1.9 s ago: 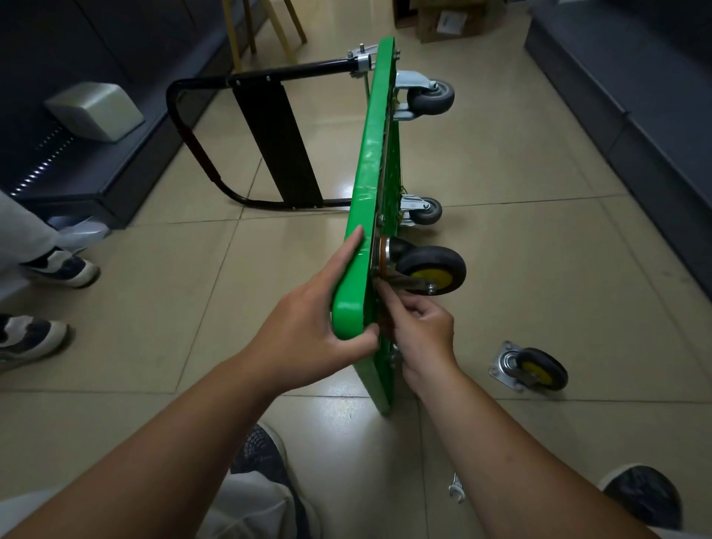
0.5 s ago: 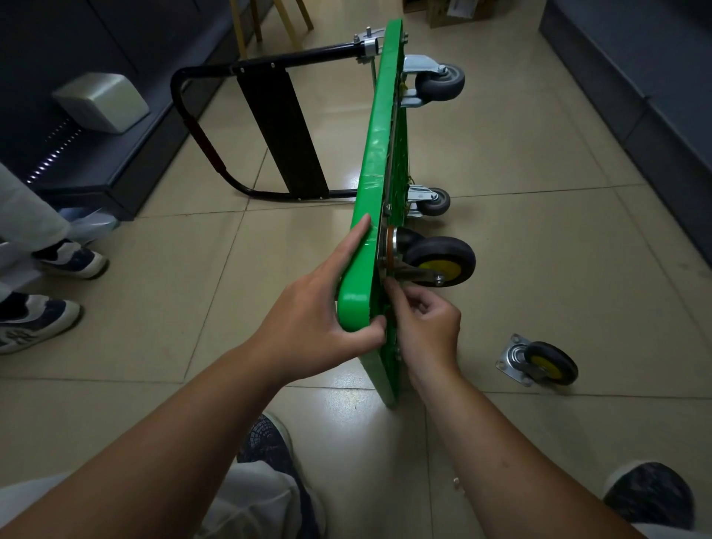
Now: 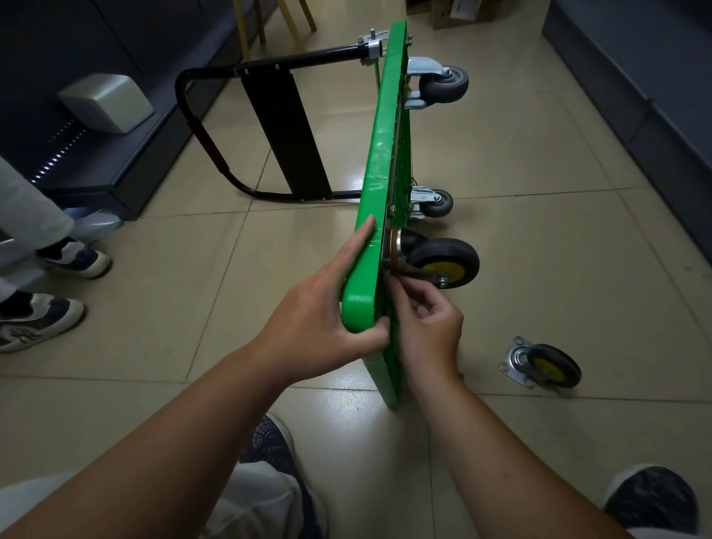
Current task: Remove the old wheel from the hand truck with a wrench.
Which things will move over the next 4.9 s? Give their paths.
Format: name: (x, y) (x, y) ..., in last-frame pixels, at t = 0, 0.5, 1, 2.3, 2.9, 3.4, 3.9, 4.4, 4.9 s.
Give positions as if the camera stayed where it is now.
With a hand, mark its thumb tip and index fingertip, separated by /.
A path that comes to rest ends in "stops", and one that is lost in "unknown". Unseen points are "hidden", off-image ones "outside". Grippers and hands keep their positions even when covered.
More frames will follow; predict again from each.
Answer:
green hand truck: (385, 211) (385, 211) (384, 213) (369, 213) (369, 212) (370, 214) (360, 209) (323, 223) (324, 203)
silver open-end wrench: (463, 477) (463, 477) (463, 477) (463, 477) (467, 458) (464, 449) (477, 394) (449, 255) (384, 218)
small metal nut: hidden hidden (398, 284) (473, 384) stops
left hand: (386, 324)/(373, 214) (388, 324)/(373, 214) (388, 326)/(372, 213) (318, 296)/(325, 218) (316, 298)/(324, 217) (316, 294)/(323, 216) (304, 301)/(315, 212) (252, 323)/(272, 236) (250, 272)/(255, 200)
right hand: (393, 284)/(394, 280) (395, 289)/(396, 290) (400, 294)/(404, 282) (466, 387)/(473, 389) (457, 462)/(466, 463) (456, 448)/(461, 449) (466, 380)/(465, 387) (445, 255)/(448, 276) (370, 213)/(370, 215)

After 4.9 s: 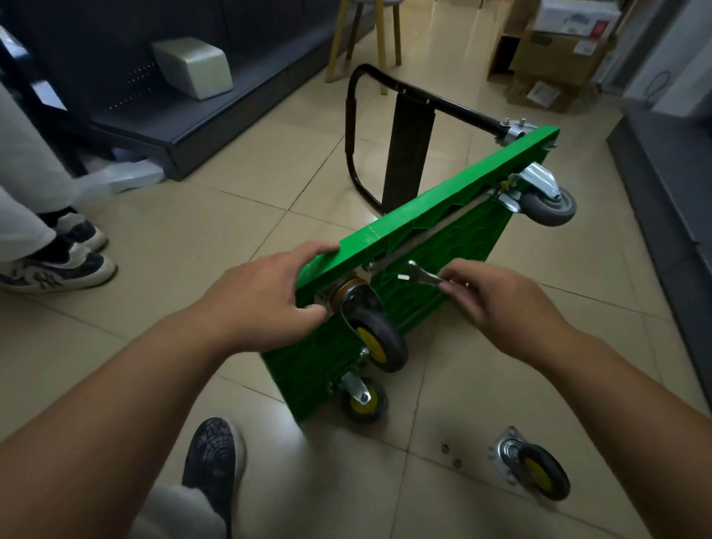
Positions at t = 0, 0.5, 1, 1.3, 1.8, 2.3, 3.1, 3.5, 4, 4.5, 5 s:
green hand truck: (406, 261) (406, 254) (408, 285) (404, 280) (403, 280) (394, 284) (392, 304) (393, 301) (390, 303) stops
silver open-end wrench: (443, 283) (424, 217) (421, 254) (421, 253) (418, 260) (418, 262) (403, 274) (400, 261) (395, 256) (368, 255) (348, 271)
left hand: (314, 301)/(343, 237) (311, 272)/(344, 229) (278, 294)/(317, 254) (277, 291)/(314, 252) (273, 283)/(310, 243) (277, 272)/(309, 237) (305, 277)/(306, 242) (303, 263)/(307, 243) stops
right hand: (443, 284)/(441, 284) (404, 221)/(403, 195) (394, 257)/(403, 230) (386, 256)/(400, 228) (384, 254)/(398, 226) (395, 266)/(394, 248) (381, 278)/(386, 270) (378, 260)/(386, 256) (377, 258)/(390, 245) (353, 252)/(364, 243) (346, 233)/(355, 241)

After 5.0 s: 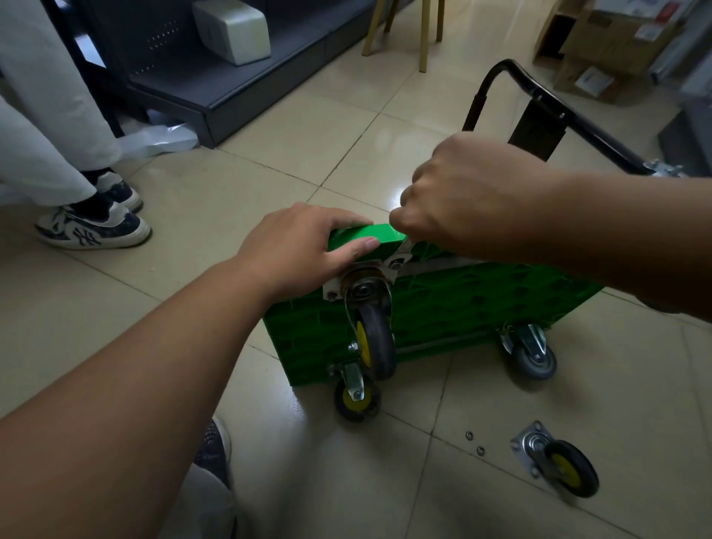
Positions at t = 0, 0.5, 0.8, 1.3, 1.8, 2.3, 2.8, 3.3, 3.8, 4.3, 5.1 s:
green hand truck: (456, 283) (448, 290) (446, 283) (446, 283) (453, 281) (456, 284) (457, 284) (476, 262) (474, 248) (454, 261) (455, 275)
silver open-end wrench: (405, 249) (400, 252) (397, 254) (408, 212) (427, 203) (417, 213) (413, 213) (396, 235) (388, 247) (427, 248) (482, 250)
left hand: (375, 236)/(373, 216) (371, 236)/(371, 221) (375, 235)/(372, 215) (387, 248)/(372, 218) (406, 249)/(363, 223) (399, 249)/(364, 220) (396, 250)/(361, 221) (385, 258)/(367, 225) (326, 230)/(331, 236) (313, 219)/(330, 233) (357, 240)/(358, 226)
right hand: (426, 206)/(435, 215) (405, 230)/(424, 233) (411, 205)/(424, 205) (397, 225)/(410, 185) (413, 217)/(431, 180) (424, 222)/(431, 182) (411, 229)/(419, 185) (406, 121)/(396, 175) (380, 131)/(377, 161) (330, 167)/(327, 204) (554, 185)/(563, 216)

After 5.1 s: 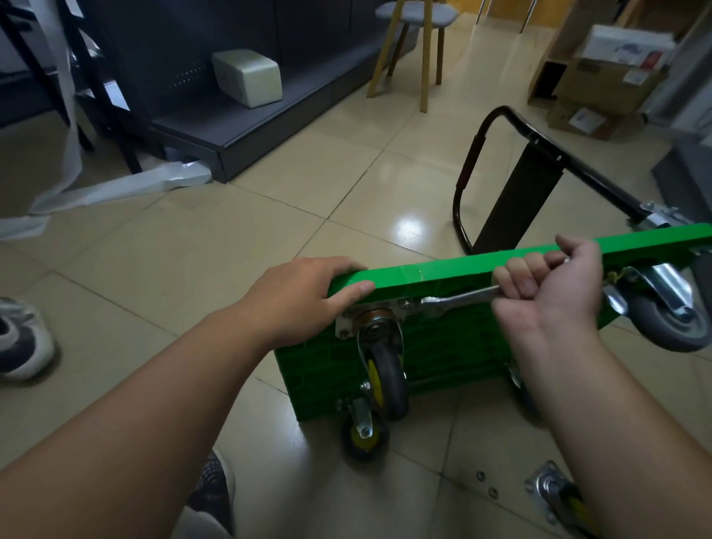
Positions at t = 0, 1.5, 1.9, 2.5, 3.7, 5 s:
green hand truck: (462, 317) (461, 295) (458, 295) (459, 292) (460, 313) (461, 301)
silver open-end wrench: (487, 293) (436, 319) (434, 319) (458, 304) (384, 317) (449, 319)
left hand: (368, 283)/(368, 268) (421, 304)/(381, 274) (418, 303)/(378, 272) (419, 306)/(385, 271) (299, 248)/(322, 247) (405, 305)/(405, 255)
right hand: (553, 234)/(563, 265) (487, 318)/(490, 325) (491, 326)/(483, 314) (514, 282)/(512, 288) (296, 313)/(310, 335) (500, 308)/(496, 318)

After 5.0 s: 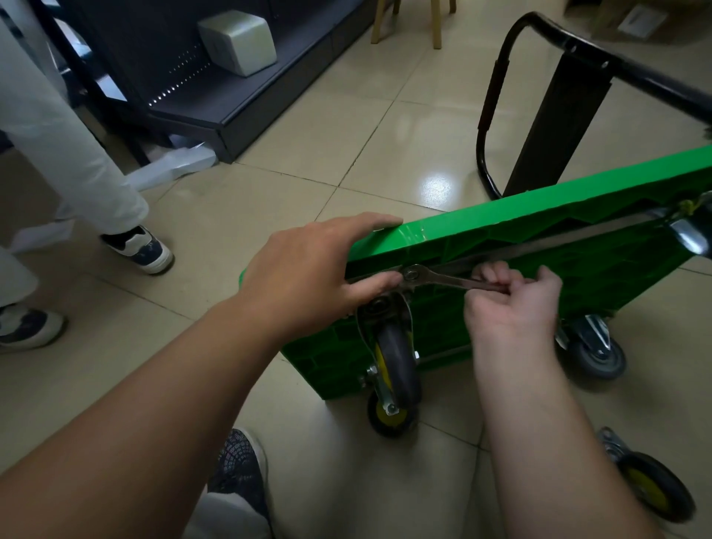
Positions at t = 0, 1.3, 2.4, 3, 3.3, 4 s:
green hand truck: (473, 261) (500, 278) (484, 270) (481, 274) (477, 289) (486, 285)
silver open-end wrench: (467, 283) (606, 339) (434, 299) (433, 297) (462, 269) (466, 304)
left hand: (402, 272)/(400, 211) (391, 276)/(400, 210) (400, 245)/(400, 218) (400, 243)/(400, 216) (403, 243)/(400, 213) (398, 246)/(398, 210)
right hand: (530, 264)/(525, 276) (579, 357)/(537, 319) (434, 303)/(429, 316) (428, 298)/(430, 326) (449, 266)/(497, 276) (471, 312)/(497, 347)

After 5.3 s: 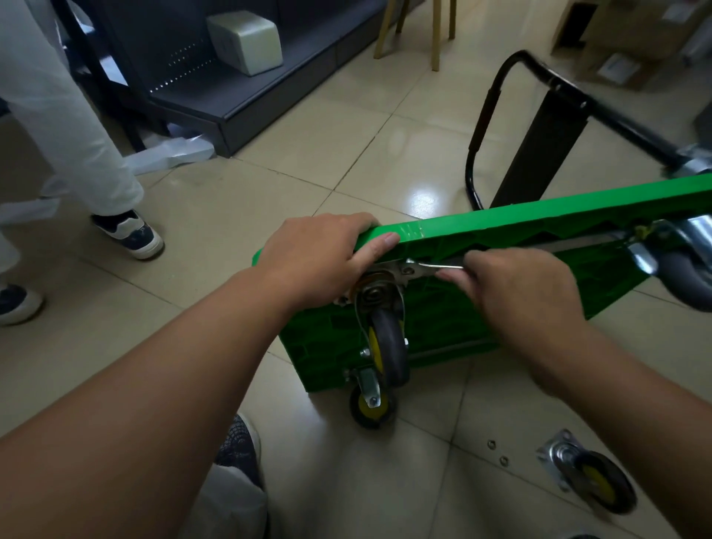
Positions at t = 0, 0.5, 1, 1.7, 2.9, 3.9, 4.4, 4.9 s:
green hand truck: (462, 283) (466, 301) (468, 273) (469, 268) (466, 297) (464, 267) (464, 268) (472, 288)
silver open-end wrench: (451, 267) (426, 263) (432, 297) (409, 290) (427, 264) (417, 290) (408, 285) (456, 265)
left hand: (391, 231)/(376, 230) (392, 231)/(378, 226) (397, 274)/(392, 219) (383, 229)/(398, 216) (382, 234)/(393, 209) (389, 231)/(389, 217) stops
right hand: (442, 272)/(485, 290) (434, 241)/(472, 253) (433, 304)/(422, 337) (407, 287)/(393, 320) (415, 247)/(472, 245) (415, 293)/(415, 337) (405, 287)/(392, 324) (429, 269)/(499, 287)

